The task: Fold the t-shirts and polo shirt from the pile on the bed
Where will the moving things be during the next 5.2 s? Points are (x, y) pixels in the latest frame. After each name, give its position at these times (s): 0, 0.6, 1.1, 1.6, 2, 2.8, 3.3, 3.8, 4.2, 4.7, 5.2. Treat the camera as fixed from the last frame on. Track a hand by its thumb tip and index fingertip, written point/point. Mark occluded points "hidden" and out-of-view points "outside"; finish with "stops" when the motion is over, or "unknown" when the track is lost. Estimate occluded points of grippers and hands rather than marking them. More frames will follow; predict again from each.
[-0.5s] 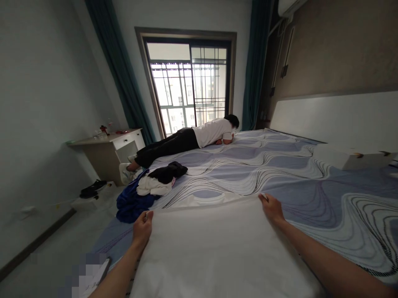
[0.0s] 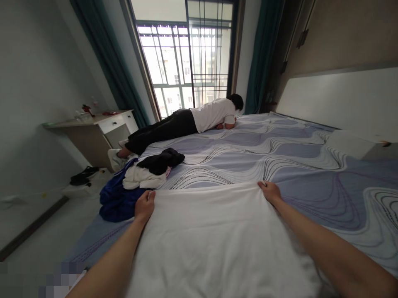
plain white t-shirt: (215, 240) (216, 244) (214, 243) (215, 240) (218, 239) (218, 249) (218, 249) (218, 249) (219, 249) (220, 269) (217, 263)
left hand: (155, 193)/(155, 196) (198, 213)/(197, 199) (189, 198)/(188, 189) (143, 231)/(141, 223) (132, 288)/outside (211, 235)/(210, 218) (179, 201)/(176, 191) (159, 224)/(158, 209) outside outside unknown
right hand: (259, 183)/(260, 189) (233, 204)/(236, 191) (229, 194)/(233, 183) (277, 209)/(280, 199) (301, 253)/(305, 258) (214, 236)/(218, 216) (239, 193)/(245, 183) (274, 210)/(277, 196) outside/(306, 266) outside/(326, 295) outside/(347, 287)

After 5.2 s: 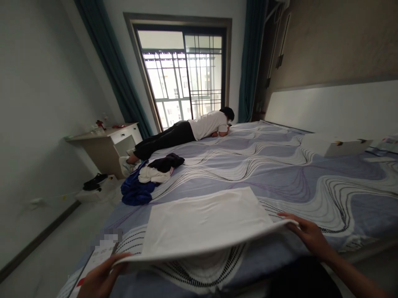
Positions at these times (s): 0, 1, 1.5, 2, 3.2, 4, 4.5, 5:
plain white t-shirt: (206, 225) (202, 216) (203, 213) (202, 215) (204, 211) stops
right hand: (284, 226)/(281, 226) (247, 187)/(248, 186) (211, 206)/(215, 194) (248, 192)/(250, 186) (258, 201)/(256, 193) (270, 213)/(263, 201) (186, 245)/(186, 223) (154, 242)/(159, 225)

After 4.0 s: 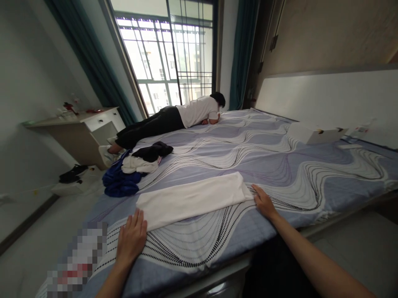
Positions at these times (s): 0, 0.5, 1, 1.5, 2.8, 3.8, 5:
plain white t-shirt: (193, 199) (194, 199) (195, 198) (205, 189) (219, 190) (212, 202) (212, 201)
left hand: (143, 221)/(142, 212) (132, 227)/(131, 225) (120, 236)/(120, 227) (125, 230)/(126, 225) (198, 207)/(200, 201) (184, 221)/(185, 214) (204, 204)/(204, 191)
right hand: (256, 196)/(250, 186) (176, 231)/(175, 211) (142, 231)/(147, 215) (191, 177)/(186, 184) (235, 189)/(237, 188) (236, 198)/(239, 204) (205, 202)/(205, 191)

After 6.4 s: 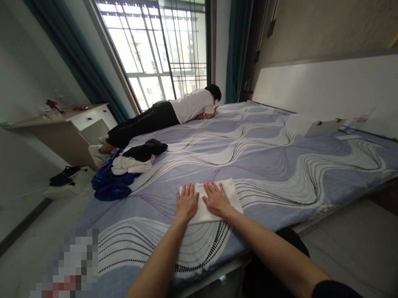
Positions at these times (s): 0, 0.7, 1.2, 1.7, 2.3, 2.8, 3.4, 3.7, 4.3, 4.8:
plain white t-shirt: (208, 200) (207, 203) (256, 183) (269, 176) (268, 171) (264, 178) (266, 174) (267, 173) (268, 171) (268, 175)
left hand: (197, 194)/(194, 185) (186, 207)/(187, 204) (237, 163)/(241, 160) (246, 156)/(242, 156) (250, 163)/(248, 159) (249, 166)/(248, 159) (250, 166)/(248, 159) (253, 167)/(247, 159) (258, 183)/(259, 175) (251, 200)/(253, 191)
right hand: (203, 196)/(204, 184) (222, 192)/(222, 188) (273, 186)/(271, 184) (284, 181)/(285, 180) (257, 179)/(258, 171) (255, 156)/(259, 152) (250, 161)/(250, 155) (261, 168)/(266, 162) (263, 175)/(264, 167) (269, 178)/(270, 171)

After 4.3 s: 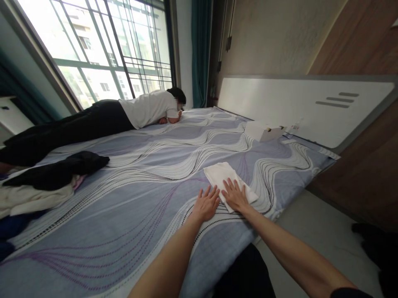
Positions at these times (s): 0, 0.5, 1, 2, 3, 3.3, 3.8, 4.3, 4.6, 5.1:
white t-shirt with dark print: (32, 199) (32, 199) (32, 199) (31, 203) (45, 217) (36, 241) (95, 256) (148, 225) (147, 229) (146, 246)
left hand: (218, 201)/(219, 191) (209, 227)/(213, 212) unknown
right hand: (223, 190)/(225, 180) (230, 192)/(231, 183) (139, 263)/(140, 238) (139, 247)/(143, 224) (145, 246)/(147, 224) (146, 245)/(149, 222) (142, 262)/(127, 260) (188, 210)/(186, 209) (183, 207)/(181, 210) (169, 216)/(168, 214)

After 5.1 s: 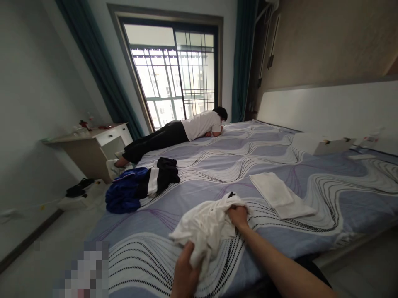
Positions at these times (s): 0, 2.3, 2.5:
white t-shirt with dark print: (205, 223) (201, 272) (197, 264)
left hand: (204, 252)/(203, 245) outside (157, 292)/(148, 277)
right hand: (227, 202)/(225, 201) (241, 222)/(241, 205) (243, 220)/(243, 218)

